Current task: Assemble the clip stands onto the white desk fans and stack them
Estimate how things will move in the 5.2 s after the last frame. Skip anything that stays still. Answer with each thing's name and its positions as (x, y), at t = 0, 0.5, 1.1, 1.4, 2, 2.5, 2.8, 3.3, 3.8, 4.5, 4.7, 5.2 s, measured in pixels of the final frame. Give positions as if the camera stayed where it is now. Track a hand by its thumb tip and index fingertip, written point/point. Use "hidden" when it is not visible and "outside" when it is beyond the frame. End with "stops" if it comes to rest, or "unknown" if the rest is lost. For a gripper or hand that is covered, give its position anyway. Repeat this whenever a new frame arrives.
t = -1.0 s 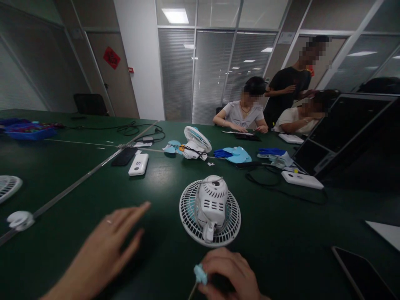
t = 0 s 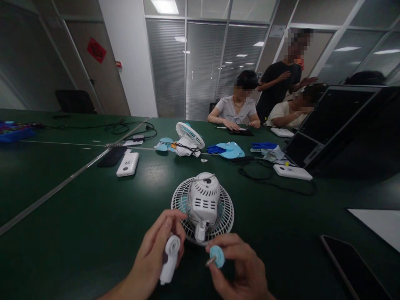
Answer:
light blue thumb screw: (216, 257) (226, 227) (218, 230) (214, 233) (216, 235) (207, 239) (204, 245) (199, 234) stops
white plastic stand bracket: (170, 257) (188, 249) (194, 254) (193, 255) (189, 235) (188, 233) stops
left hand: (170, 218)/(181, 221) (193, 266)/(188, 251) (192, 252)/(189, 243) (195, 250)/(188, 245) (187, 233)/(191, 226) (184, 246)/(189, 232) (184, 242)/(189, 230) (183, 245)/(189, 224) stops
right hand: (214, 258)/(219, 257) (220, 229)/(227, 232) (216, 232)/(220, 234) (212, 236)/(218, 237) (212, 238)/(217, 239) (204, 244)/(212, 248) (206, 246)/(205, 254) (201, 239)/(198, 241) (199, 227)/(197, 251) (201, 226)/(199, 250) (203, 239)/(202, 235) (200, 231)/(202, 250)

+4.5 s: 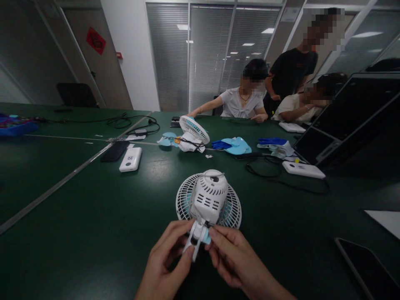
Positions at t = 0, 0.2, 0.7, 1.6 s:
right hand: (209, 227)/(206, 252) (211, 241)/(210, 236) (208, 233)/(209, 252) (213, 238)/(208, 235)

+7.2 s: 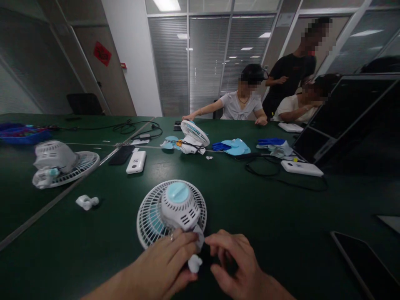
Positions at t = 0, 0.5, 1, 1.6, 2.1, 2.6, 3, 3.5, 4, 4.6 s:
white desk fan with blue motor cap: (175, 212) (192, 195) stops
white thumb screw: (194, 264) (213, 241) (219, 211) (213, 219) (209, 224) (209, 220) (204, 215) (203, 217) (206, 219) (206, 217)
white plastic stand bracket: (87, 202) (87, 202) (99, 213) (166, 230) (166, 228) (176, 218) (185, 219) (187, 215) (190, 218) (192, 217)
left hand: (189, 278)/(198, 252) (169, 238)/(180, 213) (108, 210)/(113, 200) (173, 236)/(175, 220) (176, 231)/(174, 224) (178, 222)/(179, 212) (182, 227)/(187, 219) (184, 236)/(192, 214) (184, 245)/(193, 216) (184, 248)/(193, 216)
right hand: (209, 261)/(204, 243) (215, 243)/(211, 238) (220, 213)/(220, 212) (212, 222)/(213, 222) (208, 228)/(209, 227) (209, 226)/(208, 223) (206, 225)/(204, 216) (203, 220)/(202, 222) (207, 218)/(206, 227) (212, 218)/(206, 224)

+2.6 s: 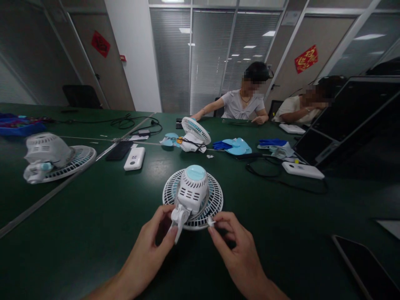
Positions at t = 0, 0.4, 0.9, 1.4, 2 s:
white plastic stand bracket: (179, 222) (189, 223) (192, 220) (195, 223) (197, 222)
left hand: (179, 224)/(179, 212) (183, 229)/(188, 220) (185, 239)/(194, 216) (185, 248)/(195, 218) (185, 251)/(195, 218)
right hand: (211, 228)/(210, 225) (208, 227)/(207, 219) (204, 221)/(203, 223) (208, 220)/(208, 229) (214, 221)/(208, 226)

